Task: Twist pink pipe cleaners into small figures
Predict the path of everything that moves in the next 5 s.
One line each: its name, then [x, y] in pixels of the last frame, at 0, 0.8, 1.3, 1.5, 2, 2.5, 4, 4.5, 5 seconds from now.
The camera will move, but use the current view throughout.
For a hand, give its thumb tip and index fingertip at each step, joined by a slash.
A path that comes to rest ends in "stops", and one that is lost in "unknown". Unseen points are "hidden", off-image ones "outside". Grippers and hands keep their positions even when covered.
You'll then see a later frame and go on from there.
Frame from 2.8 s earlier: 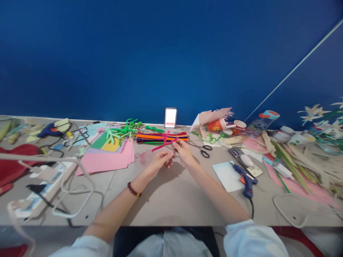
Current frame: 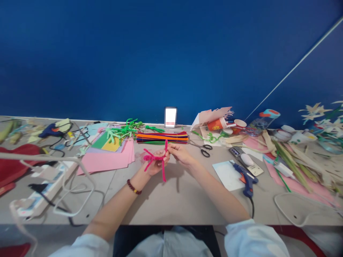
pink pipe cleaner figure: [159, 158] [159, 159] [161, 148] [164, 145] [160, 144] [160, 145] [158, 147] stops
left hand: [166, 155]/[165, 158] [167, 156]/[164, 159] [164, 152]/[166, 149] [163, 153]/[165, 147] [164, 146]/[162, 145] [165, 147]/[163, 146] [163, 145]/[161, 145] [164, 147]/[164, 147] [162, 145]/[162, 145]
right hand: [167, 148]/[168, 153] [167, 149]/[167, 153] [171, 142]/[170, 142] [174, 139]/[173, 140] [170, 146]/[168, 139] [168, 148]/[168, 149] [168, 146]/[166, 146] [169, 146]/[168, 147] [169, 146]/[167, 143]

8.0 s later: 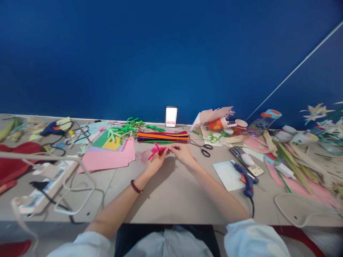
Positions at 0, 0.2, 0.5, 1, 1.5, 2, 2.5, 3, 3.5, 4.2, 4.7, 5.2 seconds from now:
pink pipe cleaner figure: [159, 150] [159, 150] [157, 149] [155, 148] [153, 147] [154, 145] [154, 144] [157, 144] [156, 144] [157, 145] [158, 146] [160, 147]

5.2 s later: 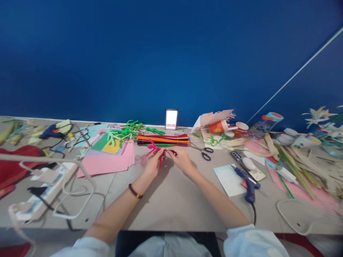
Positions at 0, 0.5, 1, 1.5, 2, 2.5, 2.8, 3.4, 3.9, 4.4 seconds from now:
pink pipe cleaner figure: [160, 151] [161, 152] [161, 150] [161, 150] [163, 151] [164, 150] [161, 152] [164, 156] stops
left hand: [164, 149]/[163, 150] [165, 150]/[163, 150] [163, 148]/[162, 149] [162, 148]/[164, 148] [164, 149]/[166, 149] [165, 150]/[165, 153] [164, 149]/[163, 147] [167, 154]/[168, 154] [170, 156]/[168, 155] [167, 152]/[167, 154]
right hand: [169, 152]/[166, 152] [169, 151]/[167, 153] [170, 150]/[168, 149] [169, 152]/[167, 150] [169, 152]/[169, 151] [171, 151]/[171, 149] [166, 154]/[165, 156] [169, 154]/[168, 156] [170, 153]/[170, 154] [190, 136]/[189, 138]

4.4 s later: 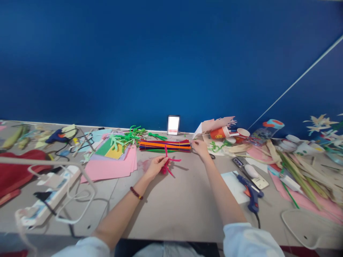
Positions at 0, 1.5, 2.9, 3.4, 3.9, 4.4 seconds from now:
pink pipe cleaner figure: [167, 162] [168, 162] [173, 159] stops
long pink pipe cleaner: hidden hidden [179, 142] [197, 140] [259, 192] hidden

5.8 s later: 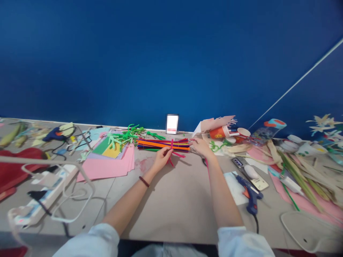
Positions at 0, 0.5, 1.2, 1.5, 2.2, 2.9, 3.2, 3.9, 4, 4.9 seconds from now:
pink pipe cleaner figure: [173, 153] [169, 151] [177, 147] [176, 147] [176, 148] [175, 149] [175, 146] [170, 142] [170, 142] [176, 143]
long pink pipe cleaner: [207, 164] [202, 163] [193, 161] [193, 162] [190, 160] [191, 164] [191, 164] [180, 144] [179, 144] [188, 165]
left hand: [172, 150]/[172, 152] [170, 147]/[171, 149] [173, 146]/[171, 146] [173, 146]/[172, 146] [173, 147]/[172, 146] [173, 146]/[172, 146] [175, 146]/[173, 145] [169, 143]/[168, 143] [169, 143]/[168, 143] [170, 148]/[172, 146]
right hand: [193, 142]/[188, 140] [184, 143]/[179, 141] [174, 146]/[174, 147] [174, 145]/[175, 146] [174, 146]/[175, 145] [173, 146]/[174, 145] [173, 145]/[174, 144] [181, 144]/[177, 143] [178, 144]/[176, 143] [174, 144]/[175, 145]

